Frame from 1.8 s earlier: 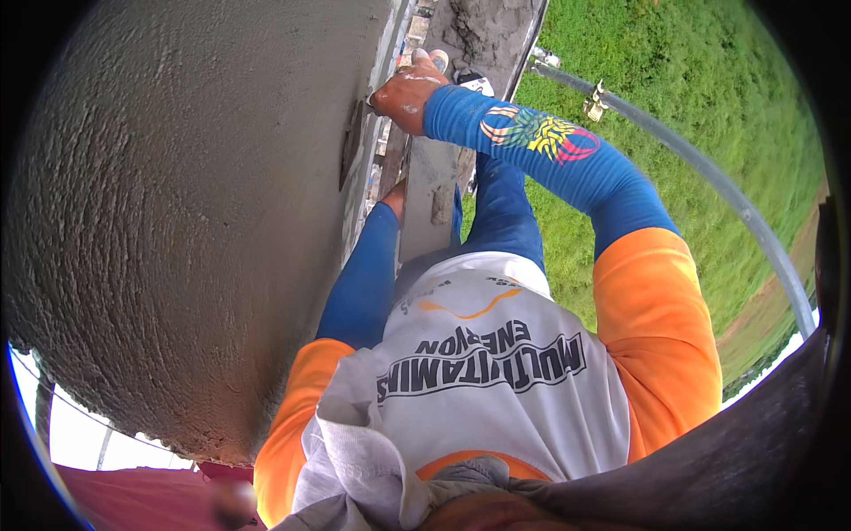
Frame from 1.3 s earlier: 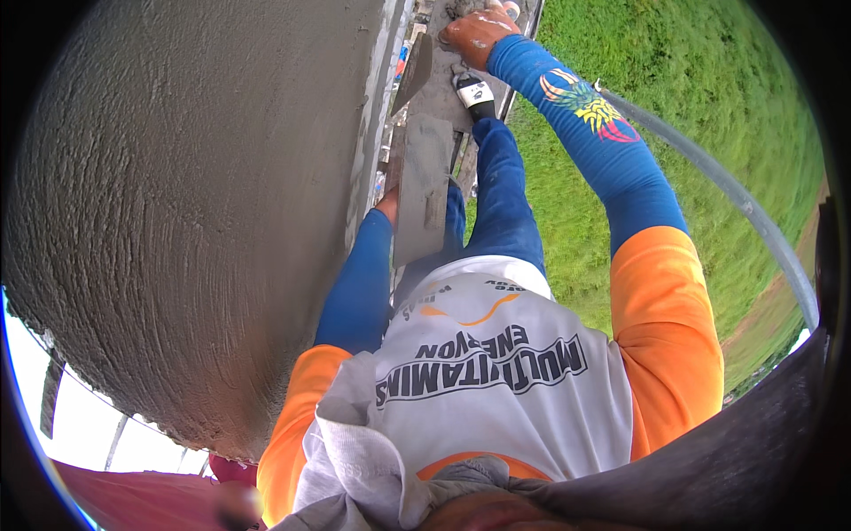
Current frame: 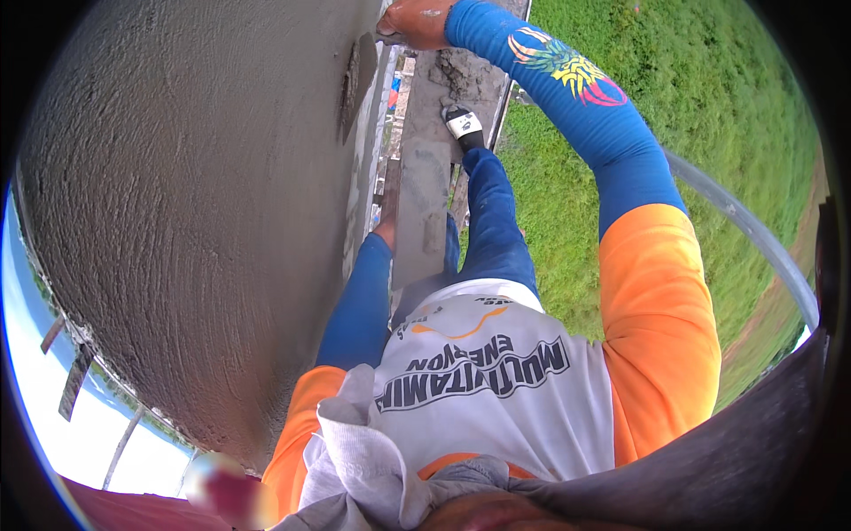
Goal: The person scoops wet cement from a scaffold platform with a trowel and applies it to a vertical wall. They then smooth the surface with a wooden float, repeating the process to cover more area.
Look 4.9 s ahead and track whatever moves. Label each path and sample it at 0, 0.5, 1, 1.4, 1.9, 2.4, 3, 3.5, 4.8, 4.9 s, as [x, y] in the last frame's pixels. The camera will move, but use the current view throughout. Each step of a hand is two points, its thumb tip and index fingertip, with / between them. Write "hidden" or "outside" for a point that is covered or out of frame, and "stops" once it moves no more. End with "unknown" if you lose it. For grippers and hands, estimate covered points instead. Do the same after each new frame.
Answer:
pointed metal trowel: [359, 74] [369, 161] [344, 194] [439, 101] [503, 172] [451, 181] [375, 201] [387, 215] [379, 136] [379, 139]
wooden float: [422, 219] [424, 221] [430, 233] [422, 188] [469, 126] [413, 214] [403, 318] [416, 321] stops
left hand: [417, 204]/[429, 208] [419, 213]/[432, 221] [420, 211]/[434, 212] [416, 185]/[429, 182] [456, 151]/[461, 132] [404, 240]/[403, 225] [403, 320]/[405, 324] [410, 325]/[410, 323] stops
right hand: [414, 38]/[397, 36] [405, 131]/[396, 131] [385, 165]/[375, 164] [495, 121]/[487, 96] [538, 189]/[531, 168] [487, 161]/[475, 150] [404, 173]/[396, 172] [426, 184]/[408, 177] [407, 109]/[403, 104] [405, 110]/[401, 106]

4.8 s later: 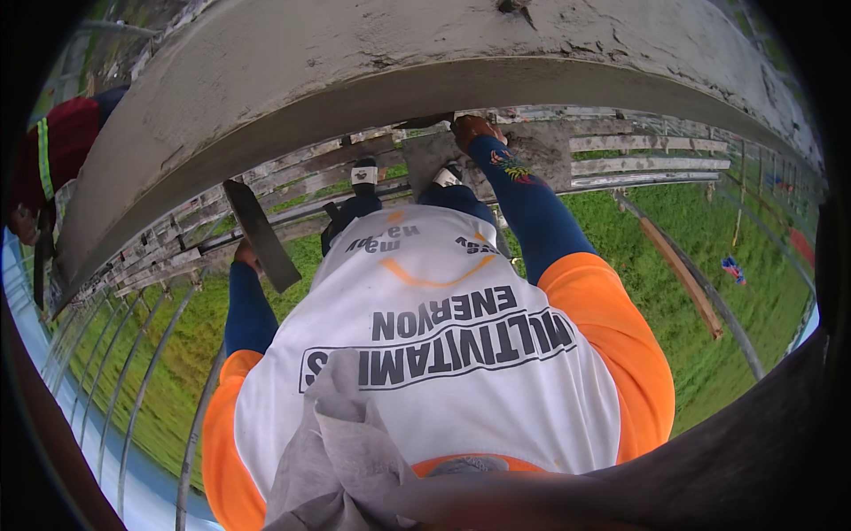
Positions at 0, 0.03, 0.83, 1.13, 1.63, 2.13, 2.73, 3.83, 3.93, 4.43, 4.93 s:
pointed metal trowel: [428, 121] [427, 121] [523, 174] [534, 205] [540, 257] [508, 265] [506, 189] [492, 208] [485, 195] [474, 167] [519, 212]
wooden float: [262, 235] [262, 235] [329, 156] [372, 146] [554, 118] [540, 113] [360, 134] [417, 123] [367, 134] [315, 148] [519, 126]
left hand: [256, 232]/[265, 230] [255, 231]/[264, 229] [311, 159]/[314, 153] [360, 136]/[364, 131] [545, 109]/[550, 112] [540, 105]/[549, 110] [364, 126]/[379, 129] [401, 119]/[410, 118] [356, 130]/[365, 128] [311, 144]/[322, 142] [529, 126]/[535, 132]
right hand: [462, 135]/[462, 129] [461, 134]/[461, 129] [549, 189]/[555, 192] [550, 225]/[554, 227] [540, 284]/[542, 284] [509, 292]/[512, 294] [511, 222]/[511, 222] [489, 240]/[494, 240] [487, 228]/[492, 228] [481, 198]/[484, 198] [510, 242]/[513, 244]

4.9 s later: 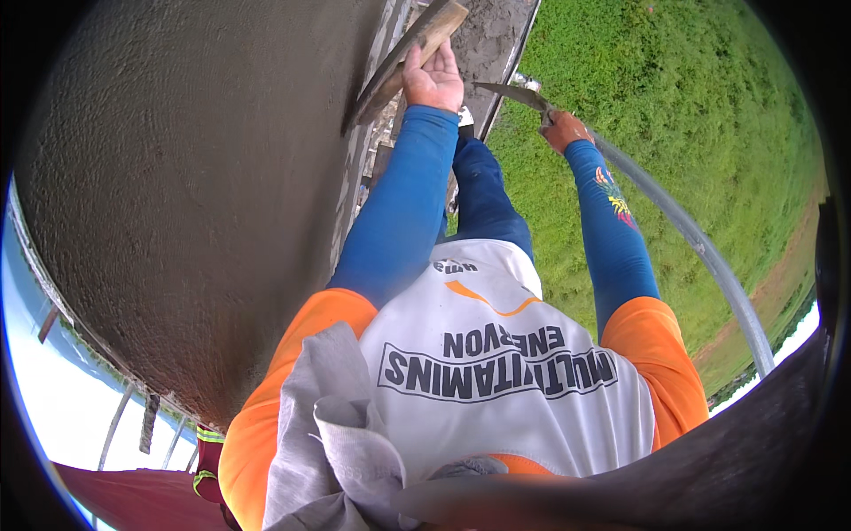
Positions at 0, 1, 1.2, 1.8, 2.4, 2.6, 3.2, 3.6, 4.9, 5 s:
pointed metal trowel: [519, 94] [524, 87] [580, 98] [515, 95] outside outside outside [456, 20] [379, 157] [376, 167]
wooden float: [406, 60] [450, 92] [442, 32] [465, 18] [354, 123] [358, 151] [386, 133] [437, 95] outside outside
left hand: [410, 48]/[422, 41] [431, 55]/[443, 48] [409, 20]/[433, 15] [439, 17]/[453, 7] [359, 150]/[353, 139] [362, 162]/[357, 151] [395, 131]/[382, 114] [422, 51]/[444, 72] [392, 211]/[398, 200] [389, 224]/[395, 212]
right hand: [543, 129]/[549, 123] [582, 131]/[562, 150] [618, 145]/[603, 162] [494, 143]/[498, 150] [415, 10]/[419, 16] [395, 4]/outside [403, 34]/[409, 32] [450, 84]/[461, 74] outside outside

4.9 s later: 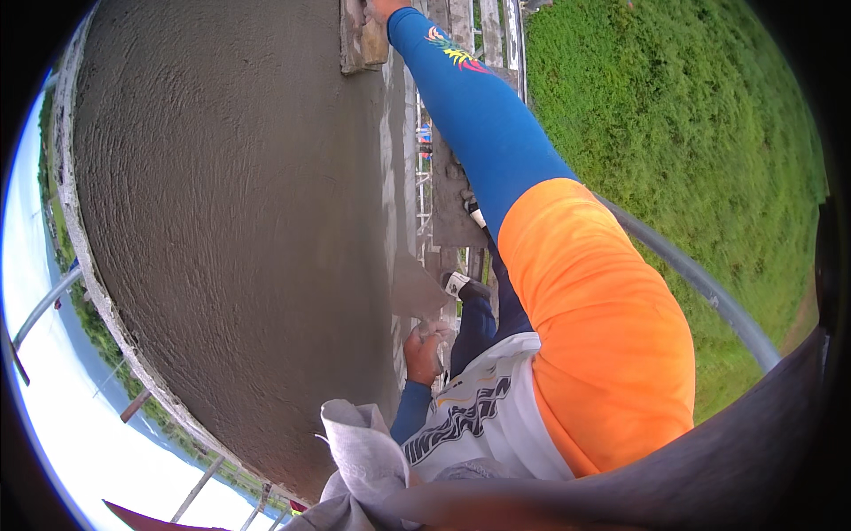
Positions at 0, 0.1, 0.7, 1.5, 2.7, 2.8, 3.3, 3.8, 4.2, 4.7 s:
pointed metal trowel: [418, 289] [418, 296] [415, 315] [432, 294] [441, 301] [439, 301] [434, 307] [441, 298] [442, 286] [427, 219]
wooden float: [362, 27] [371, 54] [389, 164] [564, 147] [566, 163] [574, 167] [555, 171] [567, 191] [596, 197] [603, 183]
left hand: [437, 333]/[440, 322] [437, 342]/[441, 331] [428, 361]/[431, 356] [439, 335]/[428, 328] [449, 332]/[444, 324] [448, 333]/[443, 325] [446, 338]/[438, 330] [446, 336]/[437, 327] [439, 325]/[427, 317] [430, 269]/[425, 265]
right hand: outside [369, 27]/[375, 38] [386, 148]/[385, 159] [563, 138]/[588, 130] [557, 166]/[584, 148] [567, 172]/[592, 155] [549, 175]/[577, 157] [560, 191]/[586, 171] [592, 193]/[613, 181] [594, 177]/[610, 165]

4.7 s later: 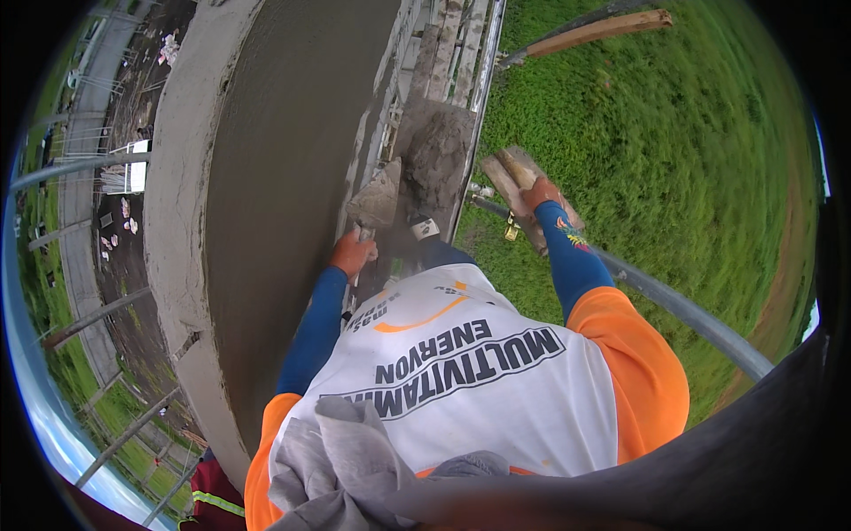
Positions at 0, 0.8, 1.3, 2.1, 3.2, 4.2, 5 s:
pointed metal trowel: [378, 199] [452, 112] [457, 140] [374, 269] [366, 299] [371, 309] [369, 301]
wooden float: [529, 196] [467, 167] [470, 181] [362, 132] [350, 167] [368, 84] [383, 101]
left hand: [372, 241]/[368, 241] [463, 157]/[452, 155] [450, 192]/[437, 188] [376, 303]/[372, 307] [372, 325]/[369, 330] [378, 336]/[374, 341] [375, 327]/[372, 333]
right hand: [522, 189]/[537, 184] [459, 175]/[472, 163] [467, 186]/[479, 184] [370, 126]/[374, 131] [357, 158]/[356, 164] [378, 61]/[380, 62] [389, 83]/[390, 85]

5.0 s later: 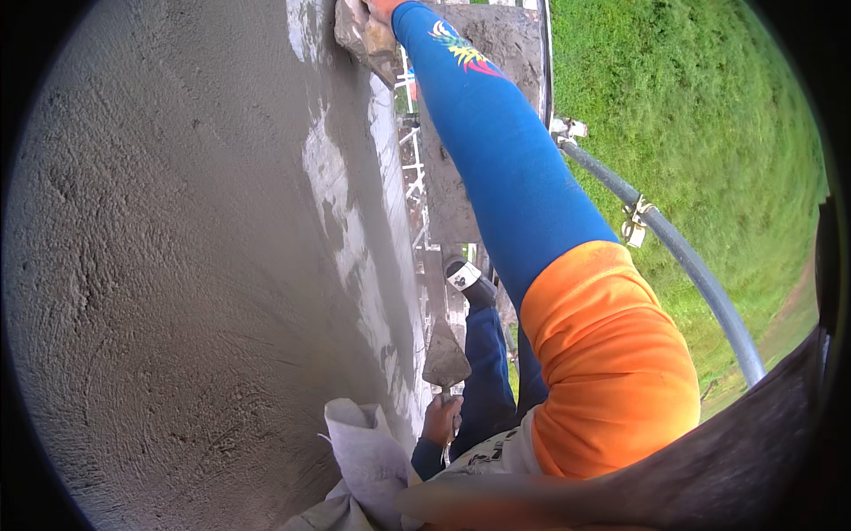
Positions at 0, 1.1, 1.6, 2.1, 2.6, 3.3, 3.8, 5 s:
pointed metal trowel: [445, 358] [446, 366] [445, 362] [441, 369] [448, 366] [500, 225] [475, 241] [494, 215]
wooden float: [366, 35] [383, 220] [357, 171] [371, 205] [450, 236] [592, 255] [565, 372] [461, 332]
left hand: [459, 398]/[456, 404] [459, 404]/[455, 408] [458, 401]/[452, 404] [454, 405]/[450, 406] [458, 402]/[452, 403] [548, 309]/[534, 282] [560, 333]/[543, 305] [456, 327]/[435, 268]
right hand: [363, 4]/[368, 4] [383, 202]/[388, 206] [361, 146]/[367, 157] [363, 188]/[384, 194] [442, 227]/[451, 228] [567, 300]/[600, 264] [597, 411]/[609, 394] [760, 325]/[762, 324]

